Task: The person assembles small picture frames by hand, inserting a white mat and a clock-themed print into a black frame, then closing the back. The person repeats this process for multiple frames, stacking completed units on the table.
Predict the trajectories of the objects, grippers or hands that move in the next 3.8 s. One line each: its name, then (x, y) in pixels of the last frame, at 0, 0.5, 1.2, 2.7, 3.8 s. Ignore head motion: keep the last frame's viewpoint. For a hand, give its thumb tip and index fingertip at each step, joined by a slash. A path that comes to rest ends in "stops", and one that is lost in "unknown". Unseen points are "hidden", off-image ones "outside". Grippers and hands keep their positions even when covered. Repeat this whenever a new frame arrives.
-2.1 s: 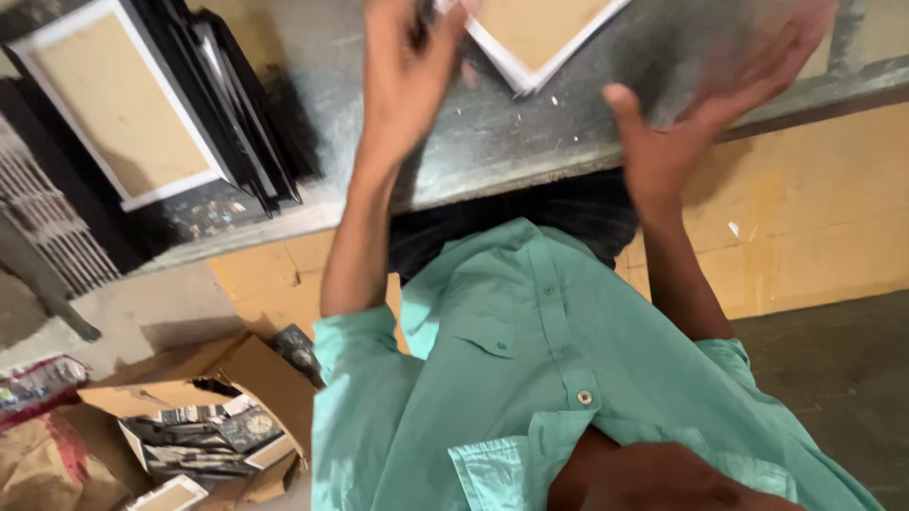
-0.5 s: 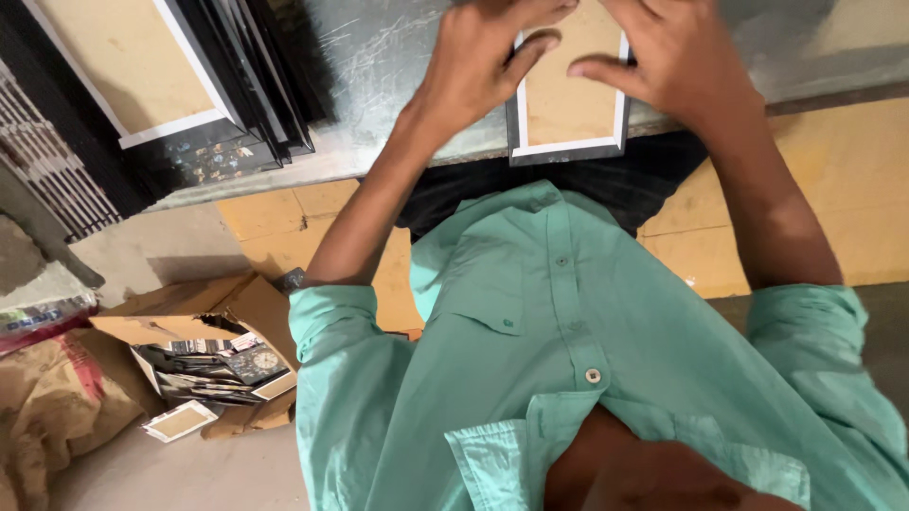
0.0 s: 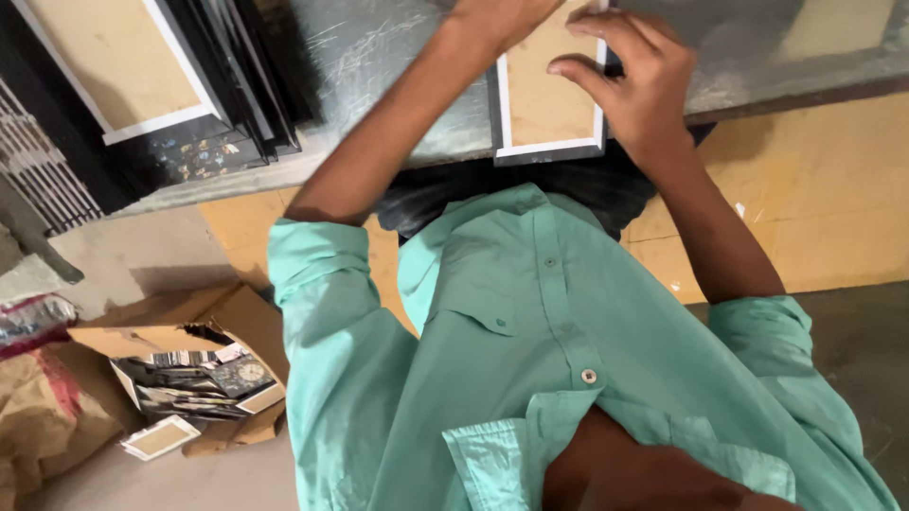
black clock-print cover board with tan back: (551, 78) (533, 70) (164, 159) (94, 95) (94, 95)
right hand: (553, 73)/(582, 29) (525, 148)/outside (575, 104)/(676, 12) (591, 58)/outside (561, 149)/outside

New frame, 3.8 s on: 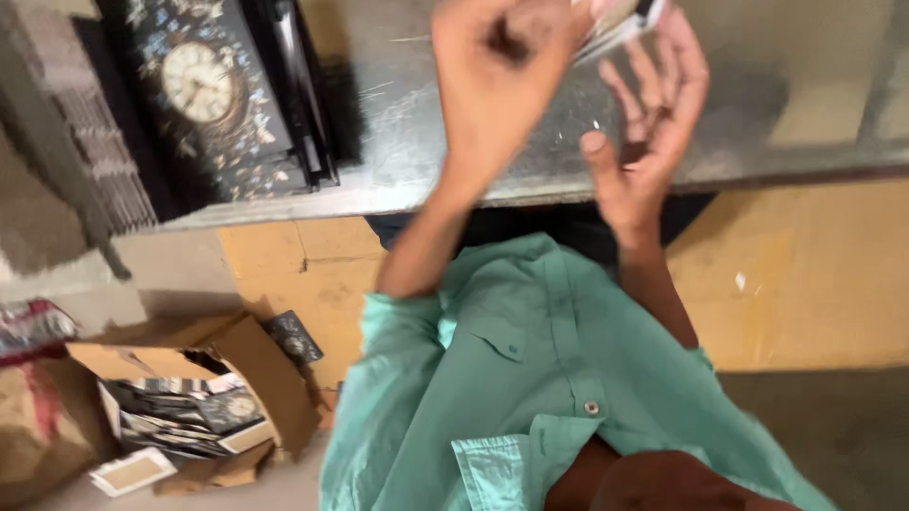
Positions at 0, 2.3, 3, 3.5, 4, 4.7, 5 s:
black clock-print cover board with tan back: (614, 23) (583, 119) (572, 111) (562, 124) (594, 109) (582, 107) (576, 74)
left hand: (609, 19)/(608, 5) (539, 105)/(558, 77) unknown
right hand: (592, 138)/(672, 44) (637, 92)/(639, 86) (558, 147)/(628, 68) (640, 154)/(646, 141) unknown

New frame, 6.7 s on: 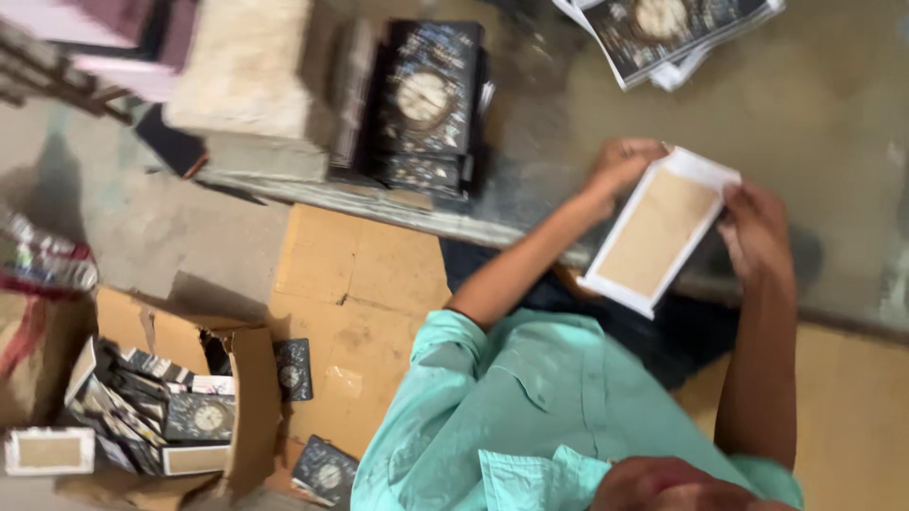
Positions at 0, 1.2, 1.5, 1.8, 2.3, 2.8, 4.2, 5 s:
black clock-print cover board with tan back: (660, 230) (682, 216) (687, 218) (698, 217) (684, 220) (680, 221) (662, 222) (718, 226)
left hand: (673, 152)/(676, 157) (661, 160)/(666, 158) (673, 158)/(679, 158) (679, 152)/(684, 164) (667, 165)/(676, 161) (663, 210)/(691, 182) unknown
right hand: (727, 190)/(717, 181) (720, 203)/(728, 197) (734, 198)/(744, 196) (753, 187)/(757, 177) (731, 197)/(743, 177) (696, 215)/(725, 177) (615, 258)/(736, 217) (783, 236)/(746, 243)

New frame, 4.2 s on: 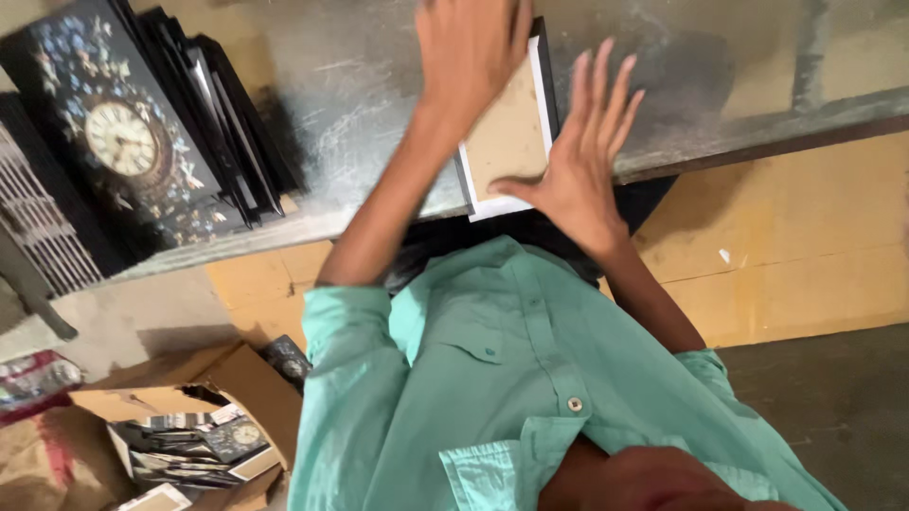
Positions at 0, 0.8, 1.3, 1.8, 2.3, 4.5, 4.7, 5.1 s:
black clock-print cover board with tan back: (504, 128) (565, 114) (532, 124) (520, 112) (512, 139) (117, 144) stops
right hand: (488, 177)/(596, 59) (660, 56)/(624, 81) (623, 58)/(606, 86) (578, 62)/(608, 56) unknown

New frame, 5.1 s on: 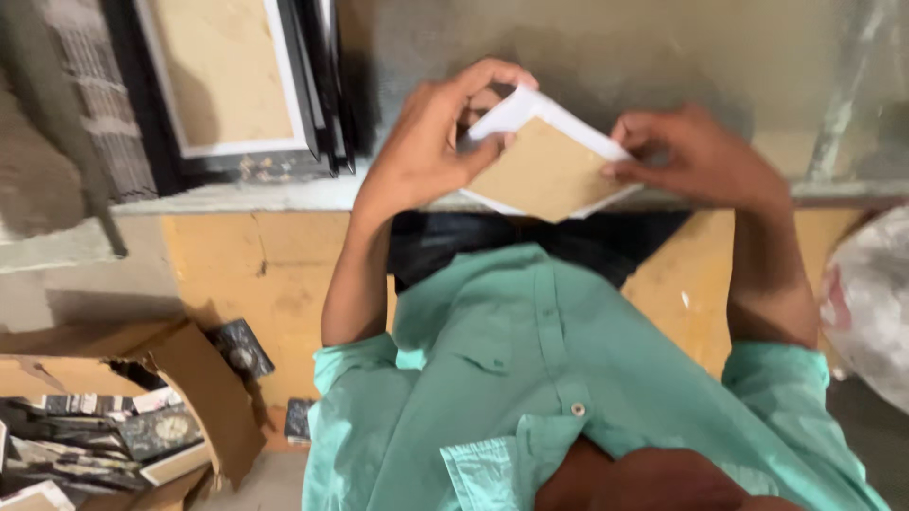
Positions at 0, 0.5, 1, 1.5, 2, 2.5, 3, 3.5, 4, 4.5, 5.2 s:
black clock-print cover board with tan back: (543, 163) (552, 185) (569, 126) (561, 107) (567, 106) (567, 112) (554, 127) (540, 110) (545, 207) (554, 127) (546, 91)
left hand: (518, 129)/(529, 62) (515, 171)/(555, 143) (519, 96)/(543, 57) (510, 84)/(533, 16) (513, 102)/(562, 57) (531, 111)/(551, 62) (496, 134)/(452, 69) (519, 80)/(486, 99) (490, 194)/(543, 103) (504, 108)/(536, 63) (512, 88)/(537, 59)
right hand: (604, 165)/(611, 151) (613, 166)/(605, 135) (624, 75)/(619, 52) (638, 71)/(623, 61) (578, 100)/(578, 60) (564, 134)/(624, 39) (562, 136)/(658, 62) (535, 162)/(661, 86) (583, 191)/(585, 172) (596, 94)/(591, 63) (575, 78)/(576, 42)

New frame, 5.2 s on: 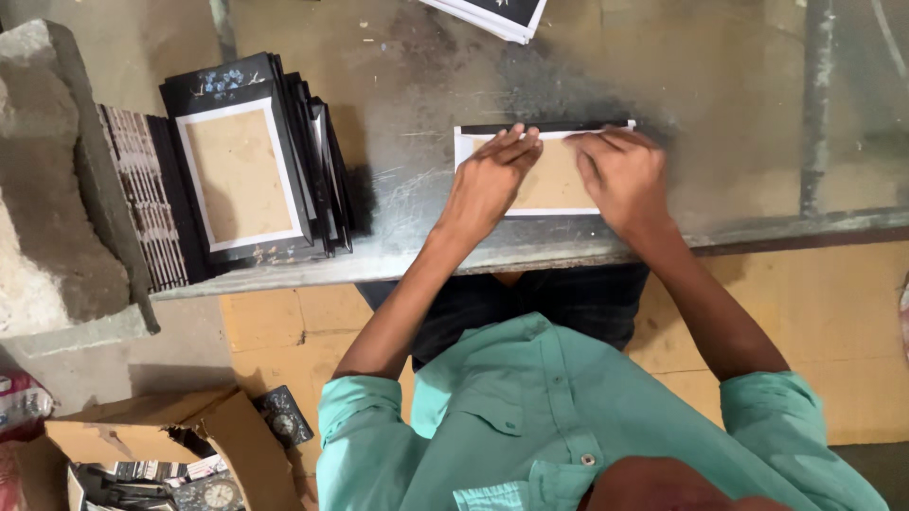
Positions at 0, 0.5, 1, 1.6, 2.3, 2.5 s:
black clock-print cover board with tan back: (547, 170) (554, 176) (552, 179) (558, 189) (564, 204) (567, 204)
left hand: (516, 170)/(536, 144) (457, 171)/(470, 140) (533, 164)/(508, 178) (540, 140)/(555, 139) (528, 117)/(550, 134) (527, 121)/(542, 137)
right hand: (571, 158)/(568, 129) (581, 192)/(656, 128) (567, 205)/(655, 150) (635, 111)/(618, 120) (611, 124)/(608, 126) (610, 128)/(603, 130)

